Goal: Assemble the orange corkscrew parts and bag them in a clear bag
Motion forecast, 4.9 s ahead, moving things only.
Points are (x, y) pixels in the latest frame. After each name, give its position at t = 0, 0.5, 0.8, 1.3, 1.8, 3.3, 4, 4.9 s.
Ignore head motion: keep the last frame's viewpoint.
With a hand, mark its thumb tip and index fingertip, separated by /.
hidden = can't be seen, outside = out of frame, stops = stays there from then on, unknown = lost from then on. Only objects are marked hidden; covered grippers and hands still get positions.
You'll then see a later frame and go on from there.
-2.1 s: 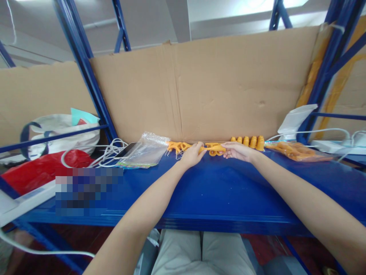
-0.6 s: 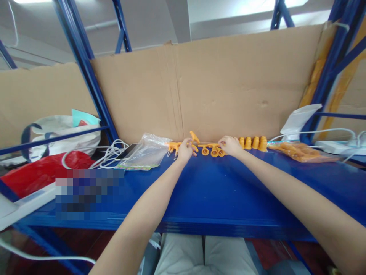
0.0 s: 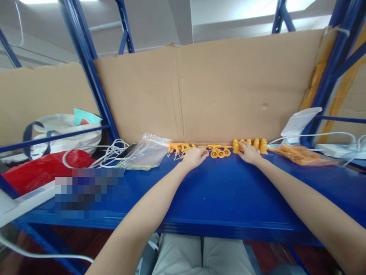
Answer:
orange T-handle with metal screw: (201, 154) (203, 163) (203, 163) (206, 153) stops
orange corkscrew body: (236, 146) (238, 148) (239, 150) (227, 152) (222, 154) (220, 153) stops
left hand: (206, 154)/(205, 155) (200, 161)/(202, 160) (195, 164)/(199, 163) (198, 156)/(201, 152) (203, 157)/(204, 152) stops
right hand: (238, 150)/(236, 142) (236, 150)/(233, 146) (234, 153)/(236, 149) (225, 154)/(219, 150) (221, 156)/(214, 151) (221, 150)/(222, 154) stops

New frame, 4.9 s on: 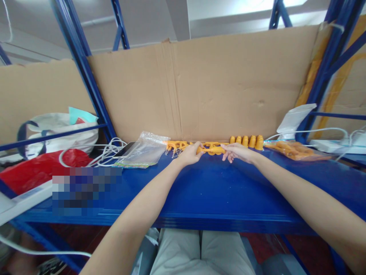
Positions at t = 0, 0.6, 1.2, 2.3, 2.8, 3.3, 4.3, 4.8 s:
orange T-handle with metal screw: (205, 150) (205, 150) (204, 149) (207, 142) stops
left hand: (202, 152)/(203, 148) (202, 152)/(203, 148) (200, 151)/(201, 148) (203, 158)/(205, 150) (204, 158)/(205, 151) (201, 154)/(203, 151) (164, 154)/(160, 149) (158, 155)/(157, 152)
right hand: (218, 145)/(220, 153) (217, 143)/(219, 152) (219, 142)/(219, 149) (211, 148)/(207, 142) (222, 154)/(219, 140) (221, 154)/(220, 146) (216, 157)/(212, 150) (216, 157)/(212, 151)

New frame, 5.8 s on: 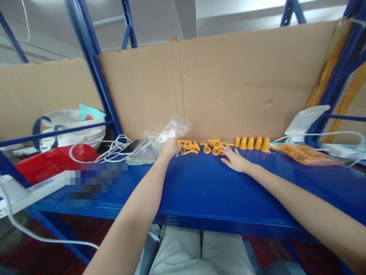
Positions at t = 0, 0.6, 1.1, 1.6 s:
clear plastic bag with printed header: (170, 134) (198, 158) (187, 157) (184, 158)
left hand: (174, 143)/(180, 136) (195, 158)/(200, 160) (201, 156)/(199, 154) (204, 148)/(195, 150)

